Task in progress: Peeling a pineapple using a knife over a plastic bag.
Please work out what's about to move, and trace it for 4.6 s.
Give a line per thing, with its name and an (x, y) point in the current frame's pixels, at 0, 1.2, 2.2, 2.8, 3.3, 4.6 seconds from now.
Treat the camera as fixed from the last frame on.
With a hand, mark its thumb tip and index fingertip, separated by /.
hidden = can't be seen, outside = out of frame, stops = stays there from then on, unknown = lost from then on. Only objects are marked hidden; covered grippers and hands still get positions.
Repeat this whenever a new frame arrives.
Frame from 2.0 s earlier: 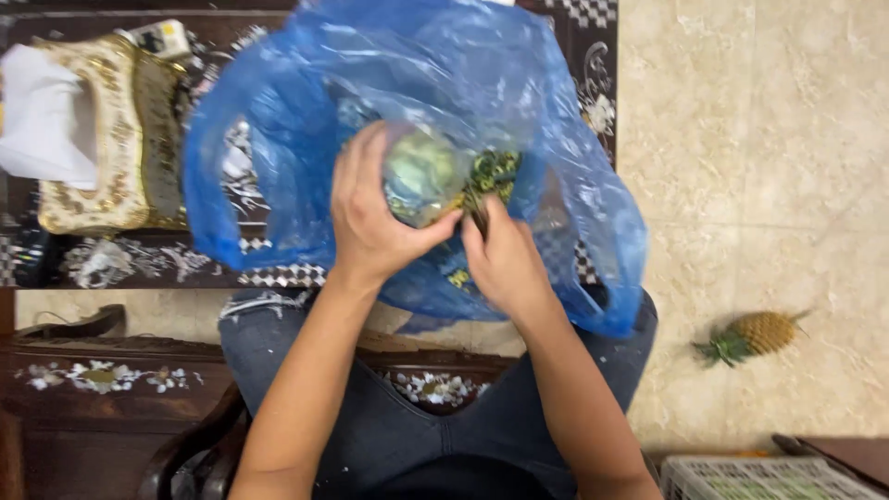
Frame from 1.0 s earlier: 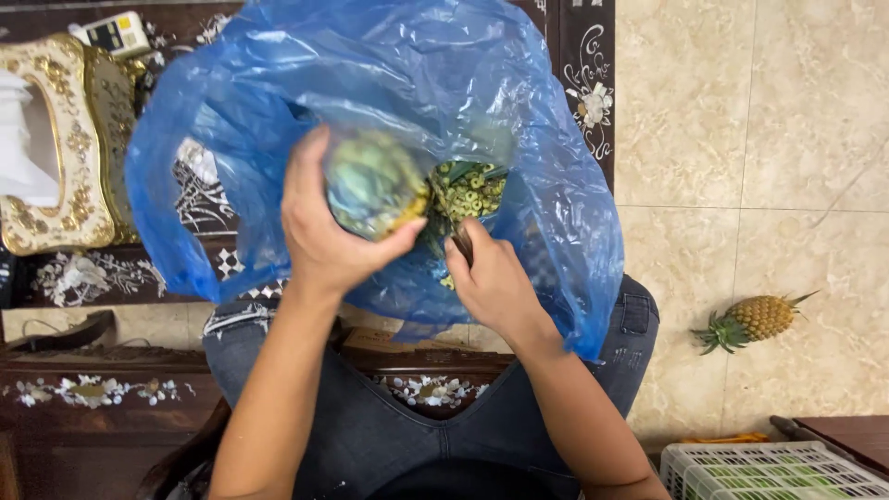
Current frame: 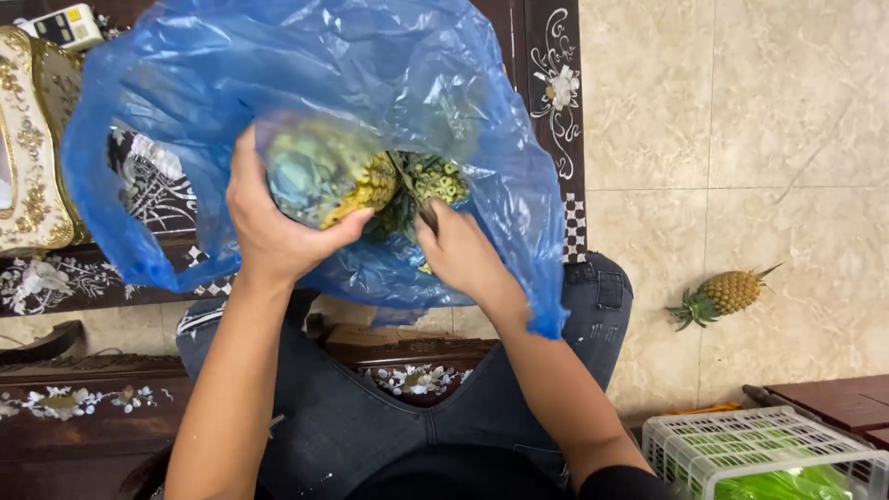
pineapple with cut skin: (331, 172) (331, 166) (336, 161) (352, 154) (371, 200) (378, 183)
wooden-handled knife: (415, 194) (425, 229) (409, 171) (458, 229) (442, 179) (445, 220)
blue plastic bag: (333, 146) (333, 146) (333, 146) (333, 146) (369, 147) (391, 157)
left hand: (363, 202)/(268, 119) (374, 195)/(285, 122) (385, 191)/(291, 122) (378, 190)/(316, 100) (395, 229)/(350, 152) (417, 215)/(348, 130)
right hand: (420, 219)/(430, 216) (423, 242)/(439, 250) (411, 200)/(419, 196) (447, 239)/(454, 248) (431, 203)/(433, 190) (444, 242)/(456, 241)

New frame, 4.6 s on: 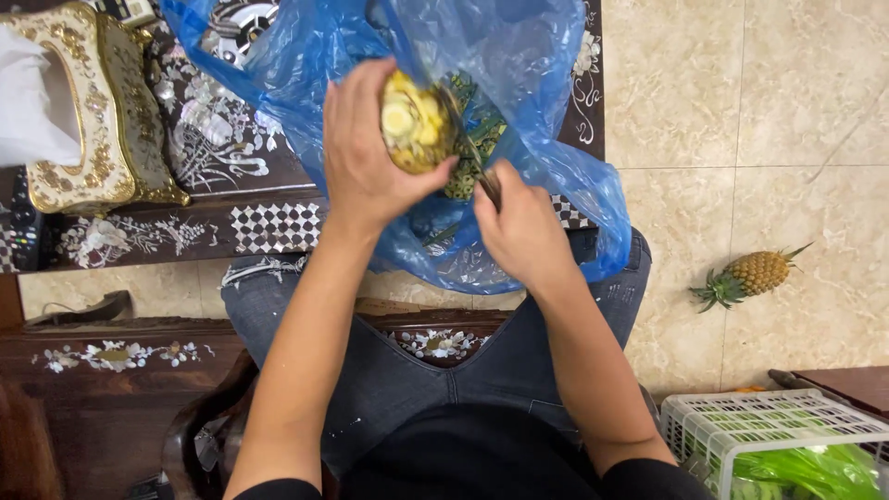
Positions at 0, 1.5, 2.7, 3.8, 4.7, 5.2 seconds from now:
pineapple with cut skin: (417, 122) (385, 121) (396, 122) (424, 100) stops
wooden-handled knife: (479, 167) (461, 158) (480, 171) (495, 170) (478, 152) (473, 129)
left hand: (453, 159)/(391, 64) (421, 158)/(377, 85) (433, 157)/(355, 64) (459, 138)/(395, 58) (467, 135)/(395, 56) (452, 135)/(388, 54)
right hand: (478, 188)/(490, 189) (468, 190)/(477, 177) (474, 181)/(492, 190) (490, 179)/(502, 184) (476, 170)/(484, 169) (466, 142)/(471, 138)

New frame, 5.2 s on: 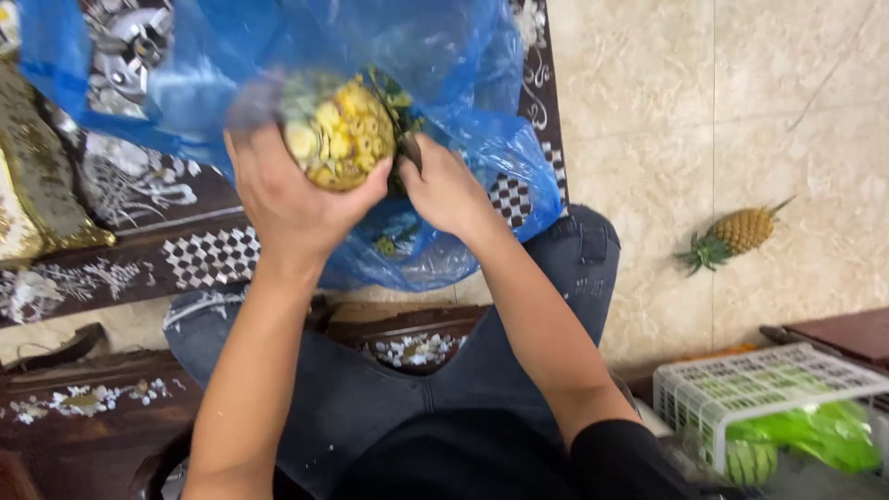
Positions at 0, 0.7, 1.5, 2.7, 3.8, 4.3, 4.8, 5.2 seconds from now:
pineapple with cut skin: (338, 132) (321, 146) (346, 147) (343, 131) (350, 167) (347, 158) (338, 151) (340, 155)
wooden-handled knife: (408, 143) (403, 152) (447, 155) (439, 193) (432, 208) (419, 170) stops
blue plastic bag: (340, 111) (340, 111) (392, 140) (407, 145) stops
left hand: (376, 161)/(281, 90) (364, 175)/(280, 107) (376, 185)/(326, 81) (384, 173)/(299, 75) (384, 202)/(317, 123) (387, 191)/(302, 106) (372, 194)/(299, 99) (374, 199)/(298, 106)
right hand: (402, 159)/(409, 151) (406, 171)/(412, 169) (442, 191)/(456, 205) (437, 216)/(452, 212) (428, 227)/(445, 228) (416, 188)/(429, 187) (414, 200)/(425, 199) (423, 197)/(434, 189)

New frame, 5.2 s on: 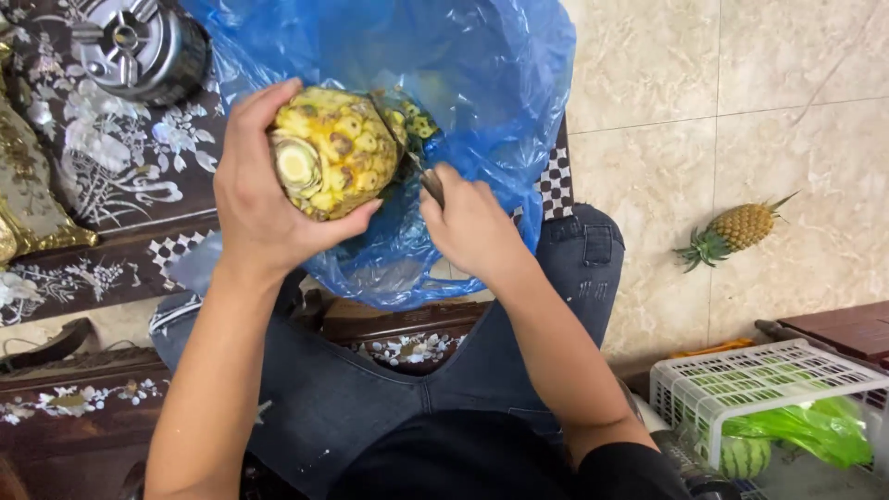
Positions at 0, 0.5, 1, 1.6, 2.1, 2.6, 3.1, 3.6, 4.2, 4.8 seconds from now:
pineapple with cut skin: (335, 150) (341, 143) (347, 155) (355, 159) (354, 163) (356, 153) (359, 157) (372, 151) (349, 169) (342, 167)
wooden-handled knife: (418, 164) (406, 129) (450, 184) (447, 182) (435, 185) (420, 163) (416, 147) (434, 189) (413, 186) (430, 193)
left hand: (371, 196)/(288, 97) (376, 189)/(297, 90) (368, 203)/(311, 95) (386, 205)/(324, 93) (381, 213)/(338, 117) (383, 200)/(326, 94) (383, 206)/(340, 97) (406, 187)/(340, 90) (394, 202)/(299, 115) (383, 201)/(291, 114)
right hand: (424, 192)/(436, 183) (414, 154)/(424, 151) (443, 209)/(470, 220) (449, 203)/(462, 197) (433, 207)/(454, 210) (424, 185)/(439, 179) (431, 179)/(442, 178) (432, 222)/(451, 227) (421, 225)/(440, 208) (426, 220)/(442, 224)

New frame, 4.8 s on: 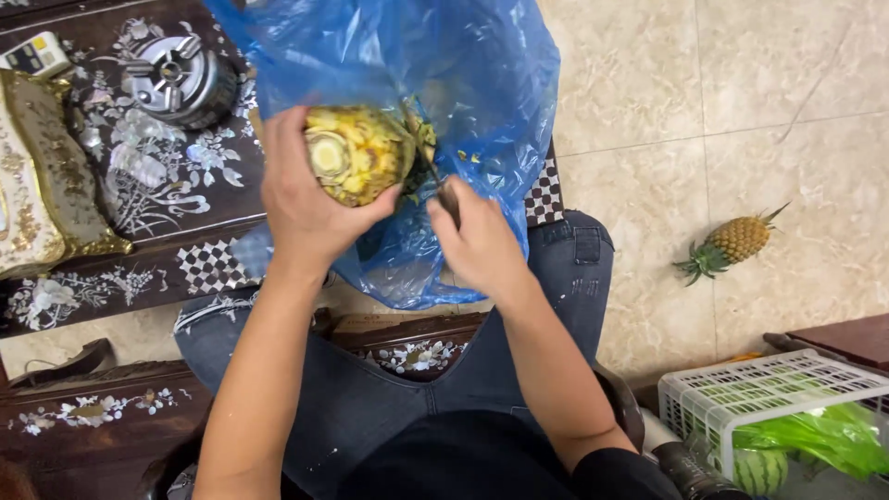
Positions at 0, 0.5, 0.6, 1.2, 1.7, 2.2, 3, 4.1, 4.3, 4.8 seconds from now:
pineapple with cut skin: (356, 153) (352, 139) (356, 139) (353, 148) (356, 138) (367, 139) (379, 141) (371, 203) (380, 192) (370, 178)
wooden-handled knife: (436, 181) (426, 170) (433, 164) (424, 180) (438, 178) (419, 137) (419, 135) (427, 176) (435, 178) (434, 191)
left hand: (392, 186)/(312, 104) (391, 171)/(310, 95) (396, 174)/(314, 95) (392, 181)/(312, 109) (398, 171)/(314, 96) (403, 175)/(325, 96) (406, 184)/(337, 105) (336, 221)/(333, 203) (355, 209)/(366, 200) (388, 207)/(343, 171)
right hand: (432, 204)/(448, 210) (438, 204)/(446, 195) (436, 185)/(447, 183) (430, 209)/(443, 203) (443, 210)/(449, 201) (428, 169)/(435, 157) (429, 165)/(440, 166) (422, 193)/(417, 206) (428, 189)/(421, 201) (427, 174)/(414, 194)

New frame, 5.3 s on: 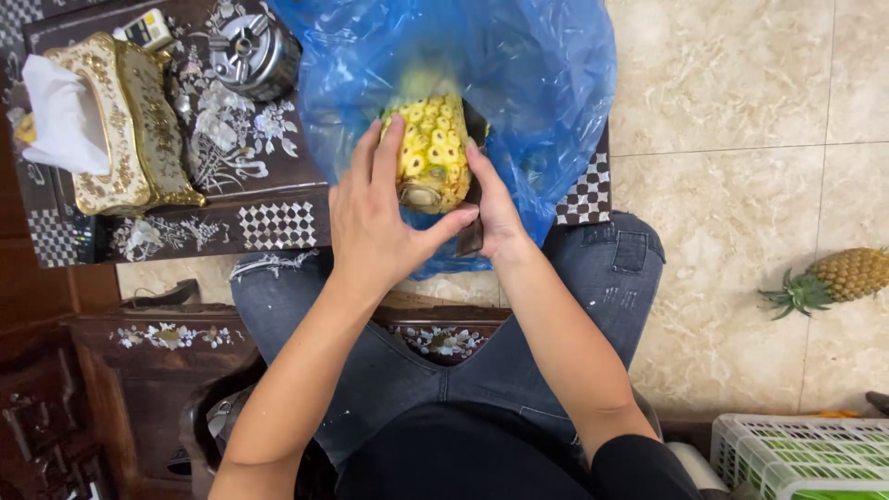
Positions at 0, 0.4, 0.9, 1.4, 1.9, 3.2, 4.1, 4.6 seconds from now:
pineapple with cut skin: (429, 143) (455, 131) (460, 134) (440, 88) (292, 31) (248, 26) (241, 42) (235, 59)
wooden-handled knife: (474, 194) (482, 225) (492, 229) (497, 194) (465, 144) (448, 153) (438, 165) (465, 154)
left hand: (471, 218)/(392, 117) (403, 204)/(436, 81) (442, 181)/(491, 72) (433, 153)/(432, 11) (321, 69)/outside (321, 67)/(162, 3) (303, 54)/(146, 6) (249, 66)/(169, 18)
right hand: (474, 145)/(443, 143) (519, 127)/(453, 151) (526, 127)/(461, 144) (530, 122)/(454, 140) (470, 186)/(488, 154) (459, 201)/(466, 155) (451, 209)/(454, 168) (473, 195)/(480, 145)

